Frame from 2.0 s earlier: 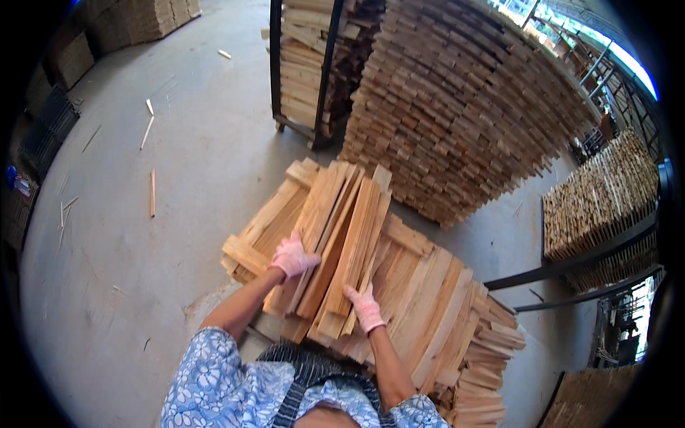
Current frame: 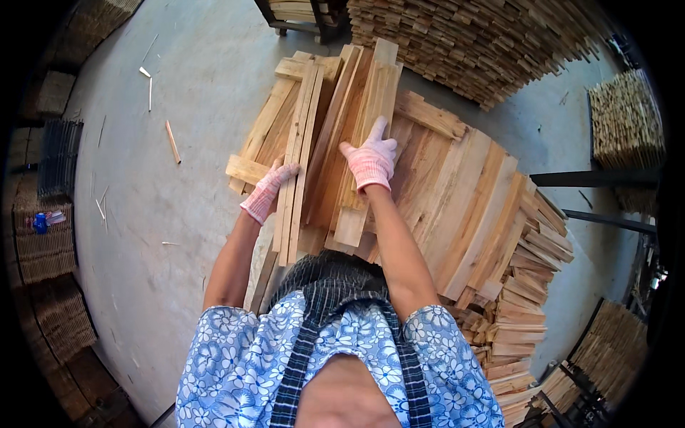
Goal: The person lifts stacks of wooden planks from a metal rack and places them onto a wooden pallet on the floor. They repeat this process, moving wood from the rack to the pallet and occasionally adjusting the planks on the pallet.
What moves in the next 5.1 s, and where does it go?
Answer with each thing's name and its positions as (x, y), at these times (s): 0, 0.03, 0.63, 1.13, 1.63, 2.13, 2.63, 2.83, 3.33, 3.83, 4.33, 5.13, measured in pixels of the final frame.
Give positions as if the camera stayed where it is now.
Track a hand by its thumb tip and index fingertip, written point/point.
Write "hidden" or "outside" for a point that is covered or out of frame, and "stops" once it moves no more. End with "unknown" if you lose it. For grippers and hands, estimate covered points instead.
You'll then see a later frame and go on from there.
long pale wooden plank: (294, 158) (297, 161) (355, 149) (355, 136) (355, 127) (284, 125) (275, 110) (291, 114) (263, 111) (258, 117) (193, 104) (193, 104)
small bunch of wooden planks: (370, 139) (373, 141) (446, 210) (493, 232) (485, 222) (486, 221) hidden hidden hidden hidden hidden hidden
pair of wooden planks: hidden hidden hidden hidden hidden (397, 149) (397, 149) (397, 149) (397, 149) (394, 159) (418, 186) (455, 221)
left hand: (295, 165)/(291, 155) (297, 167)/(294, 156) (346, 170)/(344, 142) (353, 169)/(332, 127) (360, 162)/(340, 128) (281, 156)/(279, 130) (292, 141)/(271, 115) (309, 141)/(291, 118) (269, 144)/(258, 113) (266, 139)/(253, 114) (356, 177)/(348, 141) (302, 154)/(283, 124)
right hand: (354, 144)/(392, 120) (351, 145)/(390, 118) (432, 204)/(460, 187) (482, 230)/(512, 218) (472, 217)/(502, 205) (322, 119)/(355, 101) (343, 119)/(376, 98) (369, 135)/(406, 117) (316, 121)/(350, 102) (398, 135)/(435, 126) (403, 195)/(443, 183) (463, 229)/(481, 219)

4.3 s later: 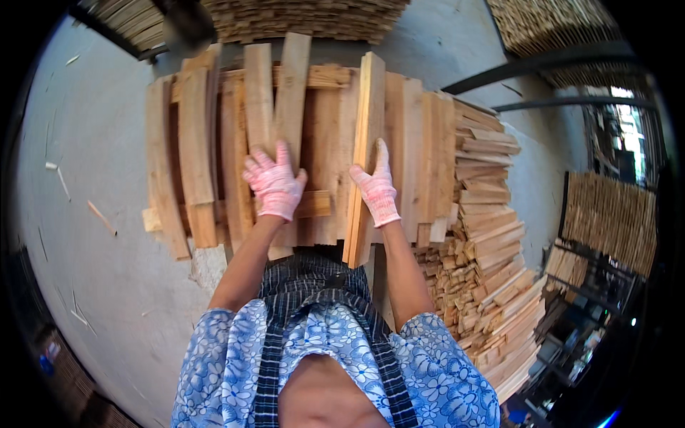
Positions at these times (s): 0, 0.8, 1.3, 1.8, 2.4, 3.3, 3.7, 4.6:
pair of wooden planks: (366, 158) (408, 170) (379, 160) (379, 160) (379, 160) (379, 160) (379, 160) hidden
flat light wooden plank: hidden hidden (275, 115) (334, 123) (349, 160) (344, 164) (343, 162) (295, 112)
pair of long wooden planks: hidden hidden (151, 161) (160, 141) (140, 165) (152, 150) (145, 166) (114, 173)
left hand: (299, 171)/(277, 141) (241, 176)/(208, 156) (208, 179)/(188, 167) (179, 161)/(162, 144) (159, 183)/(140, 165) (166, 166)/(147, 152) (200, 174)/(181, 158) (125, 189)/(108, 159)
right hand: (351, 168)/(381, 141) (415, 171)/(426, 154) (233, 149)/(255, 109) (342, 190)/(332, 152) (368, 214)/(356, 187) (355, 210)/(355, 179) (357, 208)/(357, 177) (336, 111)/(308, 101)

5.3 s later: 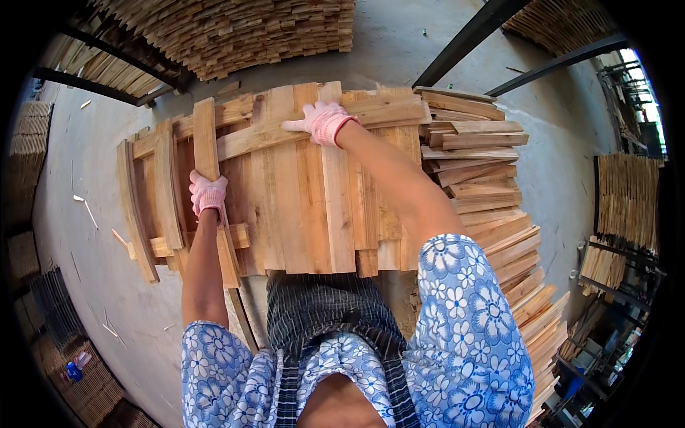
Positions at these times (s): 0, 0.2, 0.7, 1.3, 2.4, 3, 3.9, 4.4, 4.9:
flat light wooden plank: (289, 131) (289, 128) (308, 134) stops
pair of long wooden planks: (212, 193) (214, 197) (324, 311) (355, 286) (341, 252) (381, 258) stops
bundle of wooden planks: hidden hidden hidden hidden (470, 146) (470, 146) (471, 151) (469, 150) (478, 206)
left hand: (222, 180)/(192, 173) (220, 178)/(208, 176) (325, 306)/(335, 305) (344, 281)/(360, 280) (299, 267)/(314, 248) (414, 236)/(426, 215) (454, 151)/(445, 131) (450, 157)/(446, 130) (475, 226)/(445, 208)
right hand: (302, 131)/(296, 124) (325, 122)/(303, 120) (370, 128)/(357, 97) (426, 169)/(431, 157) (359, 267)/(342, 253) (456, 210)/(463, 203) (457, 161)/(468, 180) (456, 159)/(465, 180) (489, 219)/(485, 220)

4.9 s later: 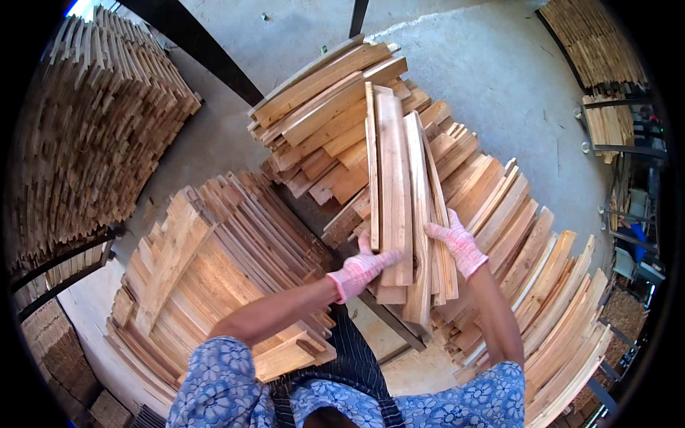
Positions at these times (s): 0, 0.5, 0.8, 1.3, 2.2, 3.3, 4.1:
bundle of wooden planks: (407, 203) (405, 200) (400, 244) (371, 304) (209, 274) (245, 226) (213, 277)
left hand: (403, 251)/(363, 231) (400, 210)/(374, 206) (399, 257)/(370, 239) (341, 355)/(329, 292) (195, 303)/(183, 285) (174, 334)/(165, 331) (174, 328)/(154, 320)
right hand: (426, 224)/(434, 209) (425, 222)/(423, 212) (439, 260)/(419, 255) (407, 355)/(402, 320) (236, 302)/(234, 268) (253, 268)/(254, 223) (181, 313)/(171, 270)

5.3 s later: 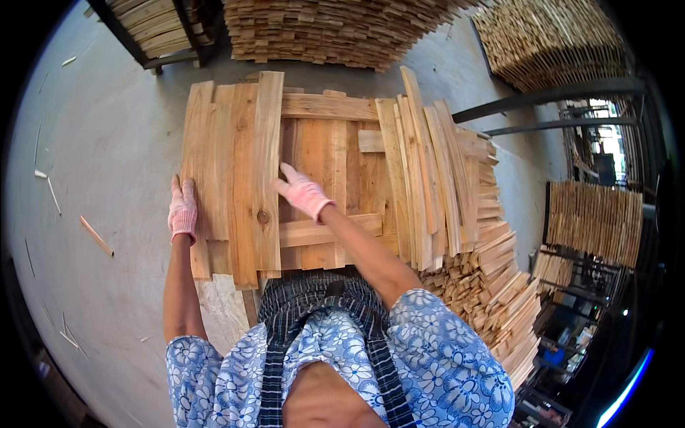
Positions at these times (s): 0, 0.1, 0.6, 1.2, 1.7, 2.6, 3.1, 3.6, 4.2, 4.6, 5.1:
long pale wooden plank: (194, 171) (192, 172) (169, 176) (169, 176) (169, 176) (174, 172) (165, 177) (165, 177) (165, 177) (165, 177) (177, 175)
bundle of wooden planks: (425, 177) (425, 177) (403, 177) (407, 174) (416, 169) (426, 176) (428, 174) (442, 164) (417, 185) (385, 170) (337, 171)
orange-brown wooden plank: hidden hidden hidden hidden hidden (382, 173) (382, 173) (392, 179) (319, 168) (303, 170) (325, 172)
left hand: (192, 183)/(180, 175) (183, 179)/(171, 177) (277, 174)/(271, 156) (375, 179)/(349, 171) (289, 179)/(273, 159) (166, 205)/(157, 205) (358, 182)/(338, 158) (406, 195)/(384, 164) (339, 186)/(319, 155) (314, 182)/(299, 156) (171, 226)/(164, 213)
right hand: (275, 178)/(288, 158) (360, 158)/(379, 144) (398, 174)/(422, 156) (373, 201)/(403, 180) (370, 197)/(399, 169) (267, 194)/(285, 167) (416, 178)/(432, 161) (425, 176)/(442, 153) (399, 199)/(420, 170) (371, 188)/(397, 152) (322, 177)/(350, 152)

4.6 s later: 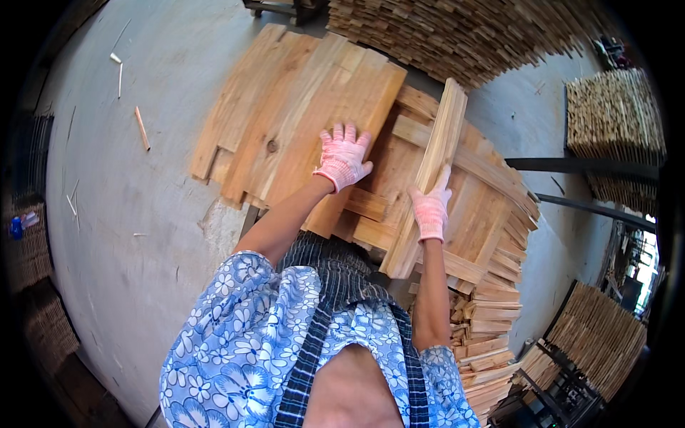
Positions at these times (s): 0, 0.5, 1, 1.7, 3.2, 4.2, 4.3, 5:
long pale wooden plank: (228, 98) (241, 103) (237, 100) hidden hidden (390, 156) stops
bundle of wooden planks: (430, 177) (386, 157) (410, 174) (460, 173) (460, 173) (460, 173) (460, 173) hidden
orange-brown wooden plank: (356, 148) (376, 160) stops
bundle of wooden planks: hidden hidden hidden hidden (490, 314) (489, 228) (493, 234) (488, 241)
orange-brown wooden plank: hidden hidden hidden hidden hidden (473, 214) (474, 217) (460, 202)
left hand: (362, 160)/(358, 131) (216, 144)/(214, 131) (213, 135)/(206, 121) (494, 299)/(496, 287) (501, 311)/(482, 318) (461, 255)/(457, 222) (455, 253)/(454, 224) (451, 230)/(451, 197)
right hand: (410, 189)/(447, 168) (371, 160)/(405, 149) (396, 177)/(406, 163) (465, 316)/(459, 313) (464, 336)/(473, 322) (467, 246)/(493, 238) (473, 250)/(498, 244) (494, 246)/(505, 238)

